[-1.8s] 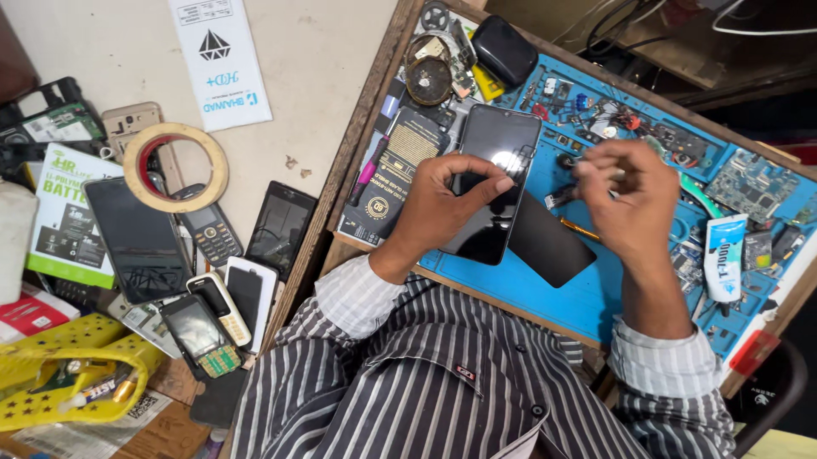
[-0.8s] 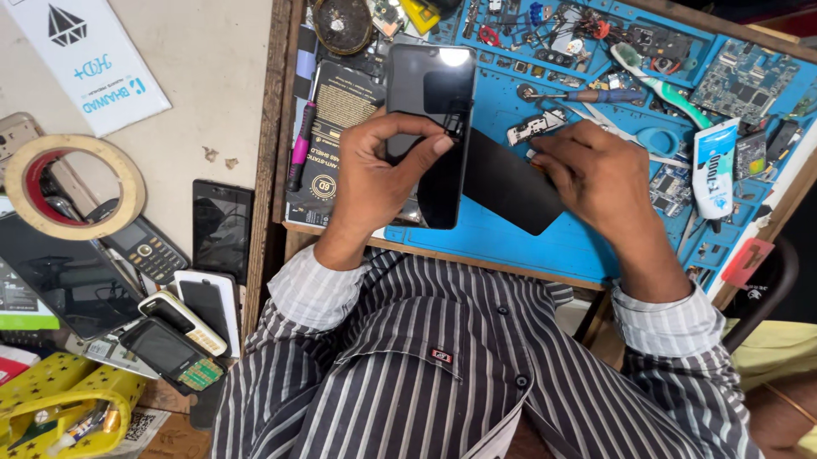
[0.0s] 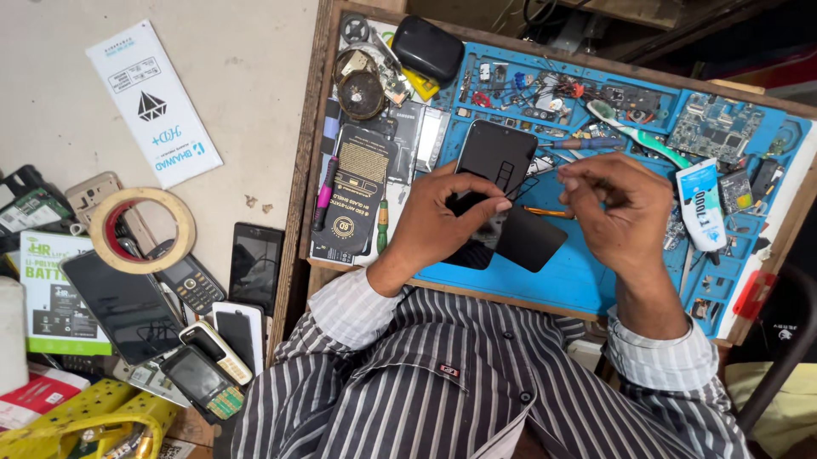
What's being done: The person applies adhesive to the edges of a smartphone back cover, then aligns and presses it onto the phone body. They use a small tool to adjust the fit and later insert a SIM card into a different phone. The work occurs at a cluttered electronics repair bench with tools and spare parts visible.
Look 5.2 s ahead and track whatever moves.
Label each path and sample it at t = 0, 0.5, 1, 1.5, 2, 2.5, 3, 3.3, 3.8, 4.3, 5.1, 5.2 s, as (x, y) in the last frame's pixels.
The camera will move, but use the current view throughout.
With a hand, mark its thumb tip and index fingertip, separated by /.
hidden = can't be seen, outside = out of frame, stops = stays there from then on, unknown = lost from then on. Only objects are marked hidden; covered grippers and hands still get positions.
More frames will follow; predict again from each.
black smartphone: (486, 191) (500, 187) (510, 194) (478, 154) (458, 145) (473, 147) (485, 148) stops
black SIM tray: (506, 175) (517, 188) (528, 202) (501, 152) (483, 141) (500, 145) (514, 154) stops
left hand: (506, 207)/(500, 199) (518, 210)/(513, 200) (518, 199)/(515, 202) (485, 160)/(489, 164) (466, 148)/(471, 147) (483, 148)/(489, 147) (497, 152)/(500, 151) (501, 156)/(502, 152) stops
right hand: (574, 177)/(571, 172) (550, 197)/(557, 188) (570, 202)/(578, 206) (577, 161)/(581, 157) (540, 150)/(537, 136) (537, 157)/(542, 134) (531, 154)/(540, 146) (532, 153)/(539, 134) (550, 146)/(548, 146) (536, 153)/(544, 141) (535, 162)/(541, 148) (535, 162)/(541, 148)

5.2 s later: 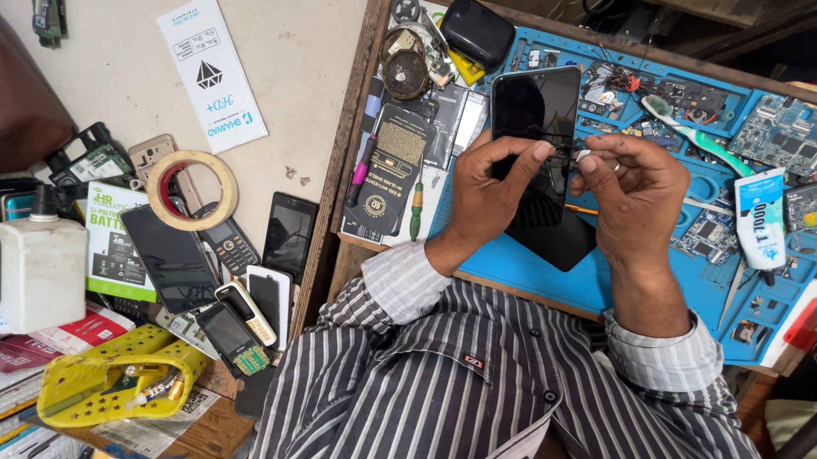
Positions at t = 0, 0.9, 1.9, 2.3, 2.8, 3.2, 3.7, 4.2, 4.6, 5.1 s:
black smartphone: (534, 145) (532, 144) (555, 164) (590, 211) (570, 206) (577, 204) (584, 209) (580, 212) (547, 165) (542, 160)
black SIM tray: (566, 149) (565, 148) (586, 173) (710, 160) (630, 191) (635, 181) hidden hidden hidden hidden
left hand: (544, 151)/(546, 150) (544, 153)/(549, 152) (568, 186)/(567, 170) (558, 232)/(599, 229) (551, 229)/(596, 230) (567, 233)/(602, 228) (578, 235)/(608, 219) (573, 226)/(593, 208) (545, 158)/(516, 73) (545, 152)/(524, 71)
right hand: (585, 158)/(592, 144) (586, 158)/(593, 146) (596, 174)/(602, 164) (712, 173)/(752, 133) (623, 197)/(663, 171) (629, 188)/(668, 164) (633, 180)/(655, 162) (662, 176)/(649, 152) (575, 218)/(603, 174) (577, 192)/(599, 158)

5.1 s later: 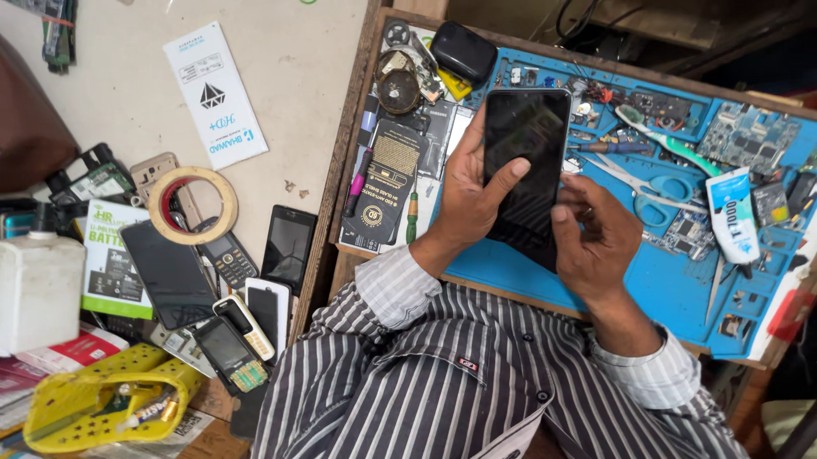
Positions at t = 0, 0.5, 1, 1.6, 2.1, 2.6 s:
black smartphone: (525, 170) (529, 164) (518, 152) (382, 43) (465, 17) (491, 79)
left hand: (527, 161)/(505, 92) (530, 163)/(494, 100) (510, 149)/(530, 147) (373, 33)/(401, 15) (467, 35)/(482, 0) (501, 71)/(525, 52)
right hand: (558, 198)/(576, 167) (544, 186)/(546, 162) (549, 175)/(543, 154) (446, 84)/(452, 25) (426, 94)/(453, 31) (469, 88)/(467, 62)

